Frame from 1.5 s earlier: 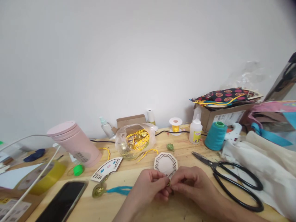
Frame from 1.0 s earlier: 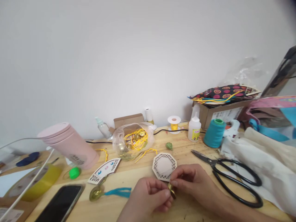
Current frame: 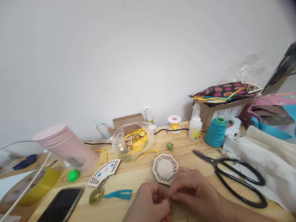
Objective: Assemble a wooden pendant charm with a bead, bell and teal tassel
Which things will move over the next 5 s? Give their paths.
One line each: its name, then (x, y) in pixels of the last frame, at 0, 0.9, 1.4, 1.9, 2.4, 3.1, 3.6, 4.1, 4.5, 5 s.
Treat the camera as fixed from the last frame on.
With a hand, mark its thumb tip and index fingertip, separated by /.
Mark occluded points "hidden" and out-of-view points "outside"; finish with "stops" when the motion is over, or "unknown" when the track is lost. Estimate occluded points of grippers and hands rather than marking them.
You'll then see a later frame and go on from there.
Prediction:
left hand: (171, 202)/(171, 201) (172, 201)/(174, 199) (169, 196)/(169, 193) (171, 198)/(172, 194) (172, 203)/(173, 195) (172, 189)/(173, 195) (173, 190)/(174, 194) (173, 189)/(174, 195) (174, 189)/(176, 195) (175, 192)/(176, 198)
right hand: (172, 194)/(170, 198) (175, 204)/(173, 213) (175, 193)/(174, 196) (175, 196)/(174, 201) (175, 197)/(174, 203) (175, 197)/(172, 200) (176, 191)/(173, 194) (180, 192)/(173, 191) (181, 192)/(173, 193) (180, 189)/(174, 189)

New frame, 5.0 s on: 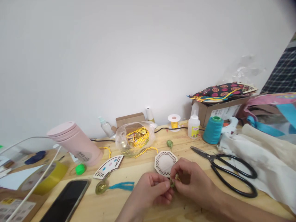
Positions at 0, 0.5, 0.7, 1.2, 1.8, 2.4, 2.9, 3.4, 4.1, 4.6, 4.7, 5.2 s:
round brass bell: (173, 186) (172, 186) (172, 186) (173, 186) (173, 186) (167, 183) (169, 188) (168, 188) (169, 185) stops
left hand: (173, 182)/(174, 188) (173, 179)/(171, 187) (174, 178)/(171, 185) (176, 183)/(173, 192) (171, 176)/(170, 186) (165, 172)/(167, 183) (168, 178)/(169, 185) (168, 177)/(169, 185) (169, 183)/(171, 184) (165, 178)/(169, 180) stops
right hand: (178, 181)/(172, 180) (176, 180)/(170, 180) (176, 180)/(171, 181) (178, 186)/(175, 183) (171, 178)/(170, 180) (168, 176)/(169, 182) (167, 181)/(170, 185) (165, 184)/(170, 185) (167, 180)/(172, 177) (171, 178)/(170, 179) (172, 178)/(170, 180) (171, 175)/(169, 178)

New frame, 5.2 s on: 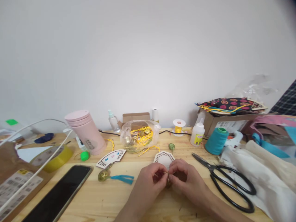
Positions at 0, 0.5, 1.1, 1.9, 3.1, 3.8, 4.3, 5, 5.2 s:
left hand: (166, 175)/(169, 178) (167, 174)/(169, 176) (169, 175)/(171, 178) (167, 175)/(170, 176) (172, 178)/(174, 177) (168, 178)/(173, 182) (170, 175)/(173, 178) (168, 173)/(171, 171) (169, 174)/(171, 172)
right hand: (171, 175)/(168, 178) (173, 176)/(173, 182) (173, 171)/(173, 177) (177, 170)/(176, 175) (174, 168)/(174, 176) (174, 164)/(175, 170) (174, 161)/(175, 170) (172, 168)/(172, 166) (171, 169)/(172, 165)

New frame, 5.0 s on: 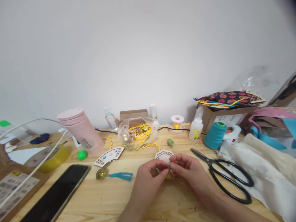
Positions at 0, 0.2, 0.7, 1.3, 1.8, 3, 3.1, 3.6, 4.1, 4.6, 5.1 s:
left hand: (167, 169)/(169, 168) (168, 170)/(170, 168) (167, 172)/(168, 166) (168, 171)/(168, 165) (166, 171)/(166, 165) (162, 169)/(166, 166) (161, 168)/(164, 165) (164, 170)/(168, 166) (169, 175)/(169, 168) (171, 176)/(172, 170) (174, 173)/(178, 169)
right hand: (170, 164)/(170, 162) (169, 165)/(170, 161) (172, 167)/(171, 162) (174, 168)/(169, 169) (173, 171)/(165, 168) (170, 177)/(164, 166) (170, 174)/(164, 165) (169, 171)/(166, 173) (171, 164)/(170, 170) (172, 166)/(169, 171) (173, 166)/(172, 174)

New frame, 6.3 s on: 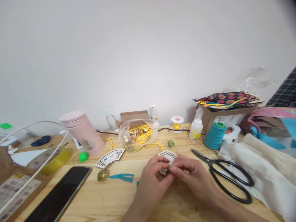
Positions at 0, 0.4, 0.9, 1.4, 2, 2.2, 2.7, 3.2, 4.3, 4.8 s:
round brass bell: hidden hidden (172, 175) (171, 180) (169, 181) (168, 182) (170, 182) stops
left hand: (174, 172)/(176, 172) (173, 175)/(175, 174) (164, 165)/(164, 161) (168, 170)/(171, 166) (170, 169)/(171, 175) (169, 168)/(171, 175) (170, 174)/(170, 171) (167, 171)/(171, 171) (167, 172)/(169, 175) (167, 173)/(168, 176)
right hand: (172, 169)/(171, 178) (172, 169)/(172, 178) (173, 165)/(172, 172) (171, 168)/(172, 178) (170, 174)/(167, 181) (169, 175)/(165, 179) (170, 171)/(171, 178) (170, 170)/(167, 177) (173, 172)/(170, 177) (173, 173)/(172, 178)

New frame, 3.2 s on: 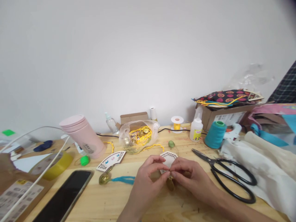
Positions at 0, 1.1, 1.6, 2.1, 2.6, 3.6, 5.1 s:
round brass bell: (171, 183) (172, 183) (172, 184) (172, 186) (173, 187) (172, 184) (174, 191)
left hand: (168, 173)/(172, 173) (167, 173)/(169, 177) (167, 175)/(169, 178) (167, 177)/(168, 181) (171, 179)/(172, 179) (167, 178)/(170, 184) outside
right hand: (171, 172)/(168, 179) (174, 173)/(171, 179) (174, 174)/(173, 180) (175, 177)/(173, 182) (173, 174)/(172, 180) (173, 175)/(171, 178) (171, 178)/(174, 187)

